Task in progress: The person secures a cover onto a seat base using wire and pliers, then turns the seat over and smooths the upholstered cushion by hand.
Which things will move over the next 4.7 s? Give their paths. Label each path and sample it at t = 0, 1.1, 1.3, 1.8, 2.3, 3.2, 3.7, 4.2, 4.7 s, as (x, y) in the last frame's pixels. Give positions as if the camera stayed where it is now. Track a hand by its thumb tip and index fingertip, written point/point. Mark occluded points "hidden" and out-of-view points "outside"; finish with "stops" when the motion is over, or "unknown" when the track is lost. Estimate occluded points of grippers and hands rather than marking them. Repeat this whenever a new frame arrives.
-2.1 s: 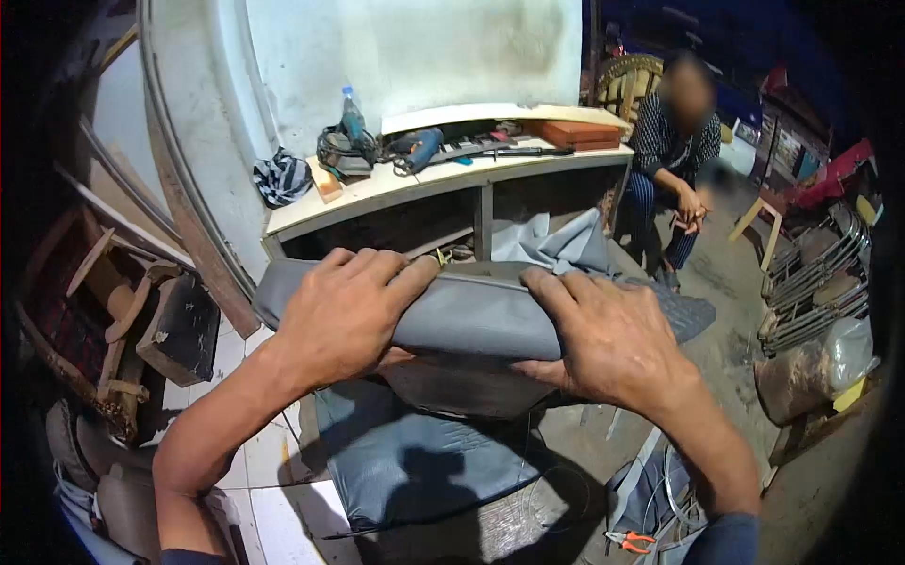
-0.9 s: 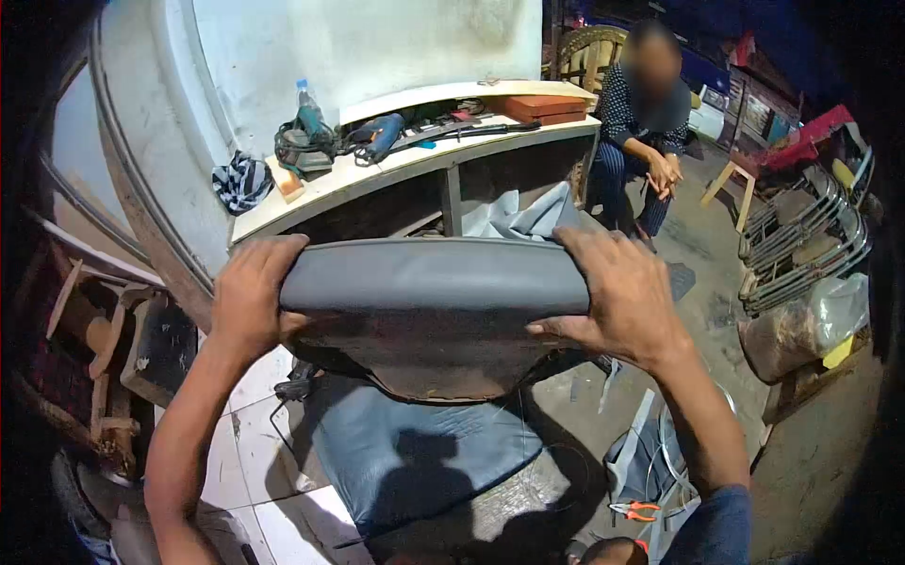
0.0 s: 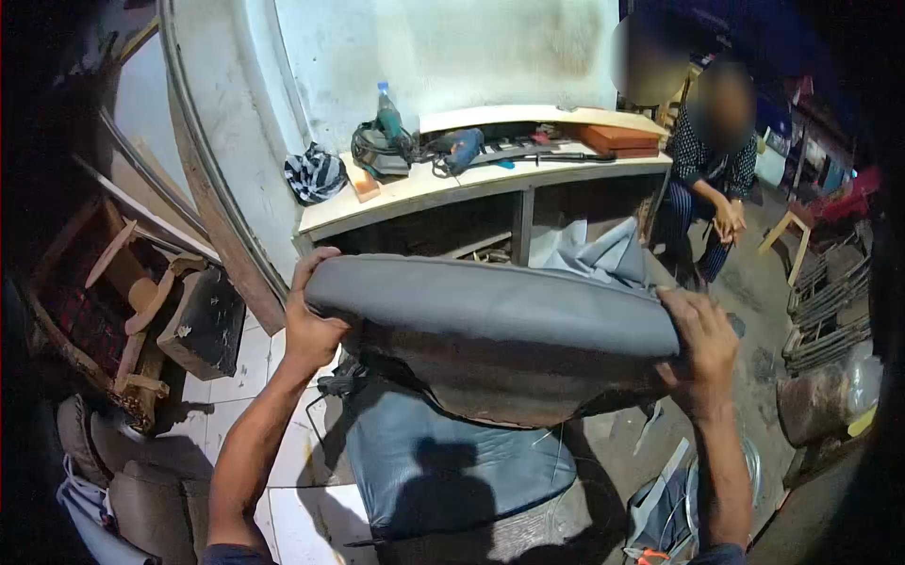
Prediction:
seat with gray quilted cover and metal base: (492, 332) (478, 470) (470, 473) (478, 498) (483, 499) (480, 491) (478, 306) (495, 452) (509, 457)
left hand: (363, 317)/(332, 253) (290, 383)/(271, 358) (273, 382)/(254, 360) (283, 471)/(261, 449) (338, 542)/(335, 526) (417, 422)/(395, 436) (217, 316)/(263, 293) (401, 455)/(385, 432) (535, 545)/(539, 534)
right hand: (659, 359)/(668, 292) (665, 434)/(656, 416) (642, 438)/(629, 427) (622, 471)/(600, 470) (585, 510)/(585, 508) (583, 463)/(591, 474) (738, 365)/(698, 334) (617, 461)/(600, 446) (617, 538)/(623, 532)

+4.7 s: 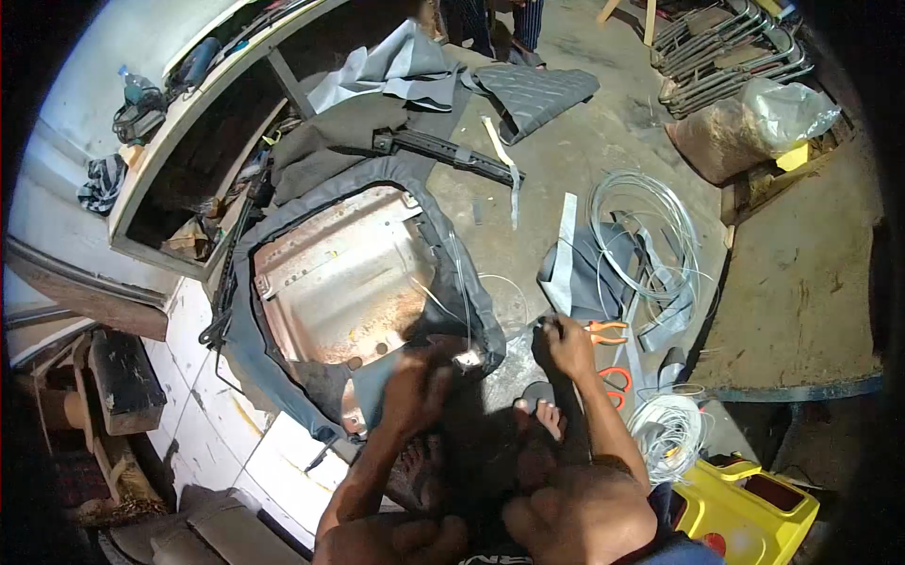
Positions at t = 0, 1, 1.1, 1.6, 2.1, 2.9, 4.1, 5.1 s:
orange-handled pliers: (602, 332) (602, 332) (602, 332) (590, 340) (563, 367) (540, 409) (532, 392) (516, 414)
thin fastening wire: (450, 308) (448, 292) (451, 330) (472, 315) (417, 357) (428, 368) (477, 436) (464, 413)
left hand: (436, 374)/(434, 359) (507, 415)/(513, 407) (507, 412)/(516, 405) (500, 333)/(497, 327) (433, 366)/(465, 378) (443, 369)/(462, 386) (507, 419)/(514, 406) (484, 371)/(485, 365)
right hand: (546, 326)/(551, 316) (483, 330)/(478, 320) (484, 337)/(479, 324) (583, 358)/(588, 321) (566, 385)/(569, 350) (528, 403)/(524, 411) (541, 410)/(547, 398) (508, 416)/(509, 422)

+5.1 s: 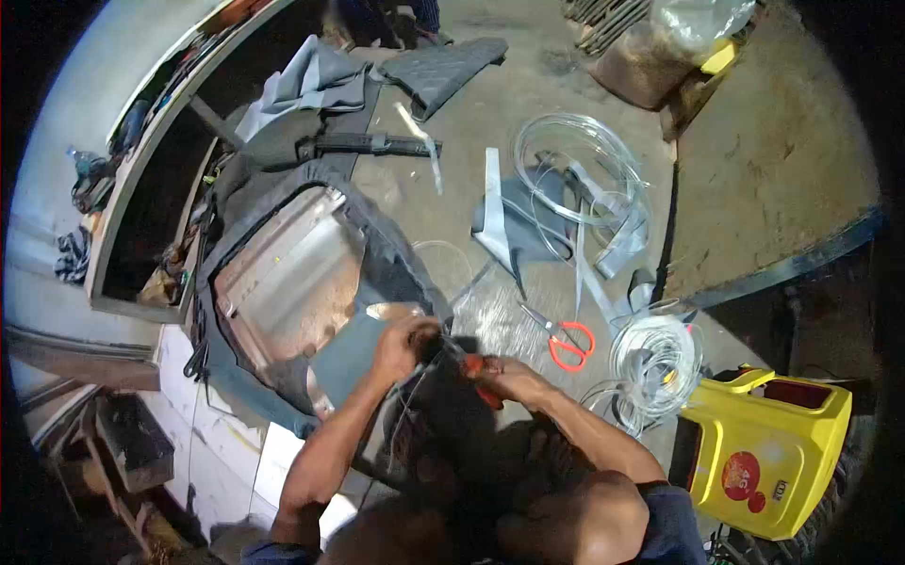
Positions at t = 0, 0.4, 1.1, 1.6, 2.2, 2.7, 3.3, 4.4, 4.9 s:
orange-handled pliers: (475, 367) (487, 361) (499, 368) (508, 361) (501, 405) (503, 429) (508, 433) (455, 435) (422, 360)
thin fastening wire: (419, 374) (425, 374) (453, 331) (453, 349) (454, 346) (446, 363) (469, 373) (445, 374) (462, 348)
left hand: (429, 330)/(431, 324) (452, 356)/(450, 335) (483, 286)/(470, 300) (485, 280)/(465, 300) (444, 251)/(431, 267) (421, 254)/(408, 265) (445, 288)/(438, 298) (511, 336)/(502, 333) (529, 360)/(527, 346)
right hand: (467, 370)/(474, 378) (465, 378)/(468, 378) (462, 387)/(468, 386) (471, 382)/(479, 389) (483, 438)/(485, 424) (492, 455)/(491, 442) (500, 463)/(498, 442) (452, 451)/(450, 438) (412, 385)/(407, 372)

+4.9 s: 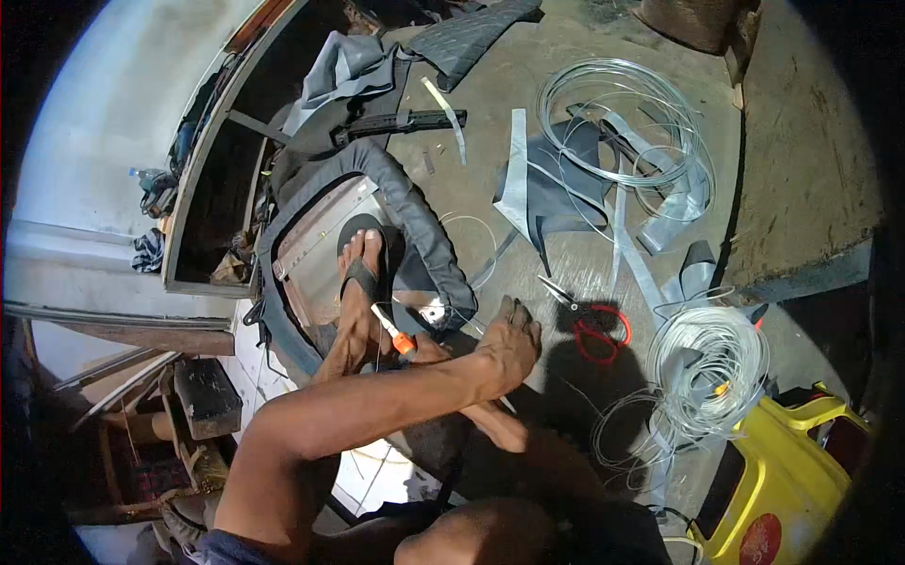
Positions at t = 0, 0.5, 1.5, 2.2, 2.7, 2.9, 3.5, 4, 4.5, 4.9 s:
orange-handled pliers: (399, 338) (406, 305) (389, 323) (469, 244) (499, 403) (440, 393) (509, 351) (468, 347) (461, 337) (456, 327)
thin fastening wire: (460, 328) (460, 348) (477, 309) (450, 319) (456, 335) (435, 327) (444, 315) (425, 299) (426, 308) (420, 313)
left hand: (531, 349)/(534, 332) (504, 371)/(495, 360) (546, 317)/(544, 317) (486, 352)/(481, 349) (397, 231)/(402, 247) (444, 226)/(451, 245) (461, 322)/(446, 323) (428, 309)/(430, 297) (424, 311)/(425, 309) (425, 317)/(428, 313)
right hand: (407, 360)/(411, 348) (431, 322)/(440, 323) (402, 345)/(406, 323) (487, 272)/(499, 268) (502, 435)/(505, 427) (442, 422)/(447, 411) (505, 371)/(504, 365) (470, 364)/(461, 349) (459, 349)/(453, 340) (454, 342)/(451, 342)

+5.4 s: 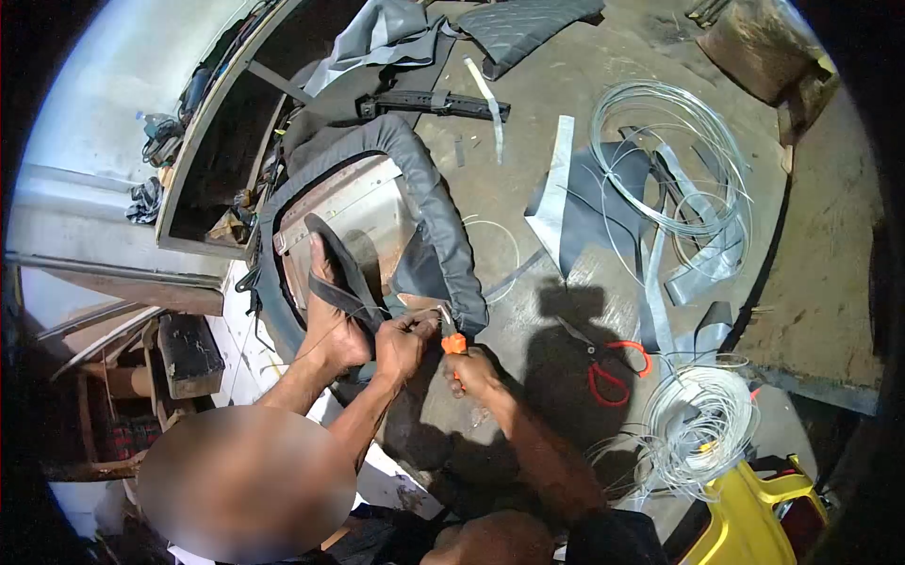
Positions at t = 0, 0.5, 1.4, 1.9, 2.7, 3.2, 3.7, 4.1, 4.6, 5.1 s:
orange-handled pliers: (452, 342) (494, 408) (569, 437) (520, 422) (452, 348) (453, 343) (465, 345) (447, 371) (464, 363) (441, 367)
thin fastening wire: (427, 315) (450, 331) (547, 302) hidden hidden hidden hidden hidden hidden hidden
left hand: (431, 321)/(432, 317) (432, 321)/(439, 313) (534, 311)/(537, 284) (409, 294)/(425, 279) (441, 298)/(445, 279) (438, 289)/(444, 279) (437, 292)/(444, 281) (442, 296)/(446, 283) (444, 300)/(448, 286) (449, 301)/(453, 287)
right hand: (446, 363)/(449, 369) (488, 433)/(487, 428) (554, 460)/(553, 438) (522, 450)/(538, 427) (443, 373)/(469, 358) (442, 375)/(466, 356) (458, 378)/(471, 363) (445, 396)/(450, 379) (453, 402)/(469, 376) (429, 393)/(432, 376)

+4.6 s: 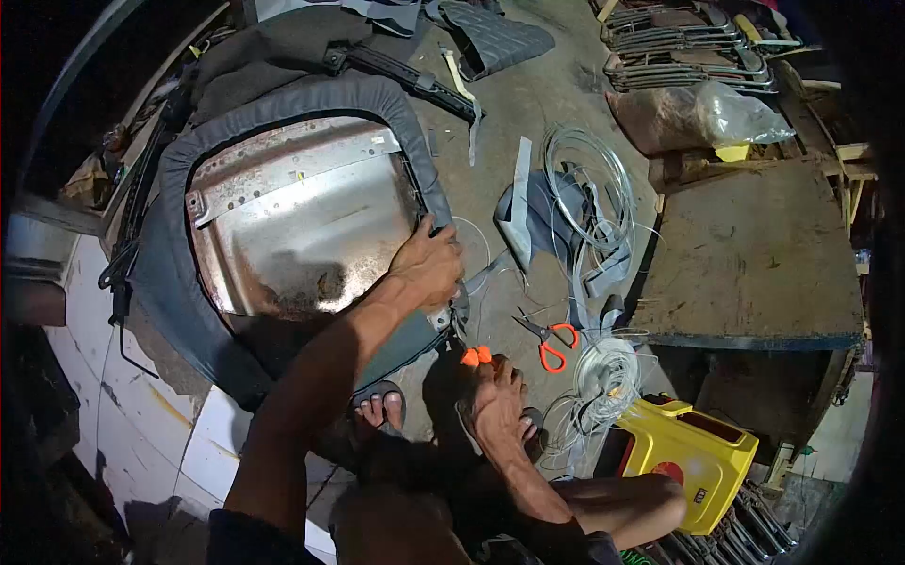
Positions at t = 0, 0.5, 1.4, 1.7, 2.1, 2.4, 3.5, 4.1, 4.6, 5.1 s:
orange-handled pliers: (474, 355) (456, 363) (488, 315) (484, 313) (483, 312) (479, 312) (487, 326) (479, 324) (492, 336) (484, 319)
right hand: (469, 394)/(484, 366) (450, 391)/(444, 375) (512, 334)/(500, 304) (514, 327)/(491, 301) (517, 319)/(493, 296) (518, 317)/(501, 300) (510, 343)/(508, 318) (495, 340)/(505, 341) (501, 362)/(504, 345) (501, 336)/(500, 314)

